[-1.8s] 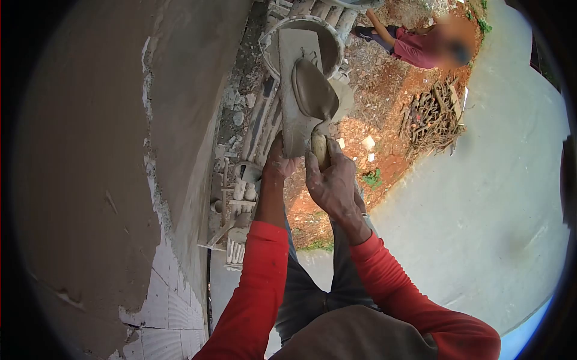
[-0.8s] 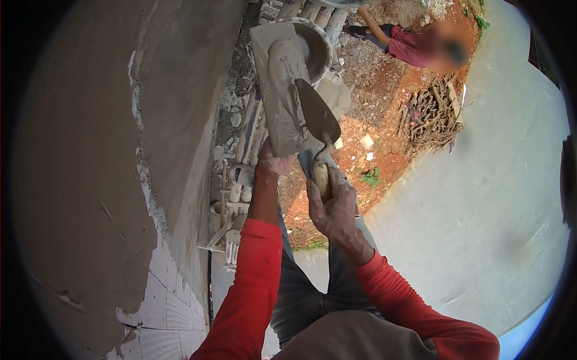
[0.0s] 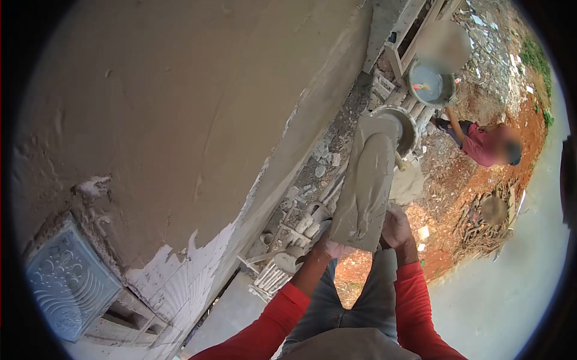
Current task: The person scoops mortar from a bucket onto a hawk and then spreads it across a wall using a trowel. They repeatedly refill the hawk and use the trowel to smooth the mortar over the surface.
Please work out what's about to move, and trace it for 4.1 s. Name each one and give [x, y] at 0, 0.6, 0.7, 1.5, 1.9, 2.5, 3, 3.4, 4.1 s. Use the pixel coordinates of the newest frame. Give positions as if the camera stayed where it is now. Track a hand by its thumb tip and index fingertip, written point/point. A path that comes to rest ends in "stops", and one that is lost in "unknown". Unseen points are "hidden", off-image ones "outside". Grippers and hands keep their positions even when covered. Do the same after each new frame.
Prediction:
rectangular plastering float with black handle: [365, 183] outside outside hidden hidden hidden hidden hidden hidden
left hand: [343, 219]/[357, 211] [168, 358]/[189, 359] outside unknown
right hand: [390, 202]/[376, 195] outside outside unknown

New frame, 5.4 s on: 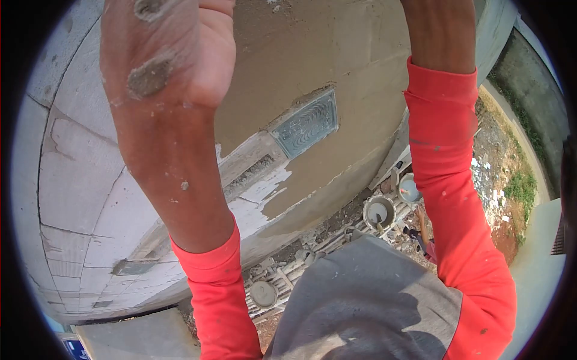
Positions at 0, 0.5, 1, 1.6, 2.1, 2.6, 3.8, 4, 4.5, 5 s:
rectangular plastering float with black handle: hidden [365, 189] [363, 197] [361, 193] [372, 203] [369, 197] [375, 209] [371, 211] [361, 213] [353, 210]
pointed trowel with wooden handle: [379, 222] [379, 222] [379, 222] [385, 213] [388, 223] [379, 222] [385, 214] [389, 214] [398, 205] hidden
left hand: outside [353, 195]/[355, 200] [355, 203]/[357, 205] [363, 193]/[366, 196] [375, 204]/[378, 207] [372, 198]/[373, 200] [363, 214]/[363, 206] [355, 217]/[357, 207] [339, 219]/[343, 213] [329, 222]/[332, 216]

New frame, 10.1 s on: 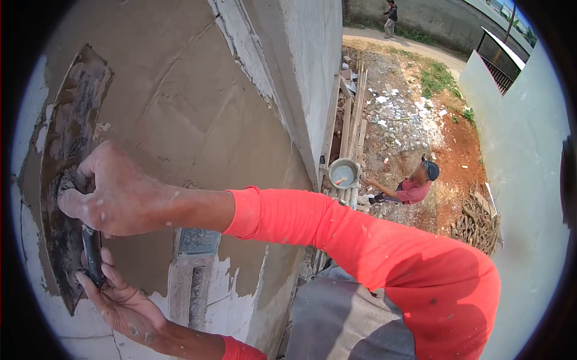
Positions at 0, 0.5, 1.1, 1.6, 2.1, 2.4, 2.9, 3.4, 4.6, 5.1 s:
rectangular plastering float with black handle: [74, 180] [217, 247] [219, 255] [221, 255] [163, 224] [155, 226] [152, 270] [156, 338] [141, 261] [99, 265]
left hand: [89, 280]/[89, 254] [211, 296]/[216, 285] [221, 298]/[227, 290] [216, 296]/[223, 289] [163, 264]/[171, 256] [152, 261]/[159, 256] [155, 308]/[158, 300] outside/[167, 358] [146, 292]/[155, 281] [118, 279]/[116, 253]
right hand: [88, 202]/[115, 213] [213, 253]/[227, 262] [219, 261]/[227, 265] [222, 257]/[222, 252] [170, 219]/[181, 234] [160, 219]/[174, 234] [153, 273]/[170, 283] [167, 356]/[163, 346] [147, 255]/[154, 260] [102, 219]/[100, 208]

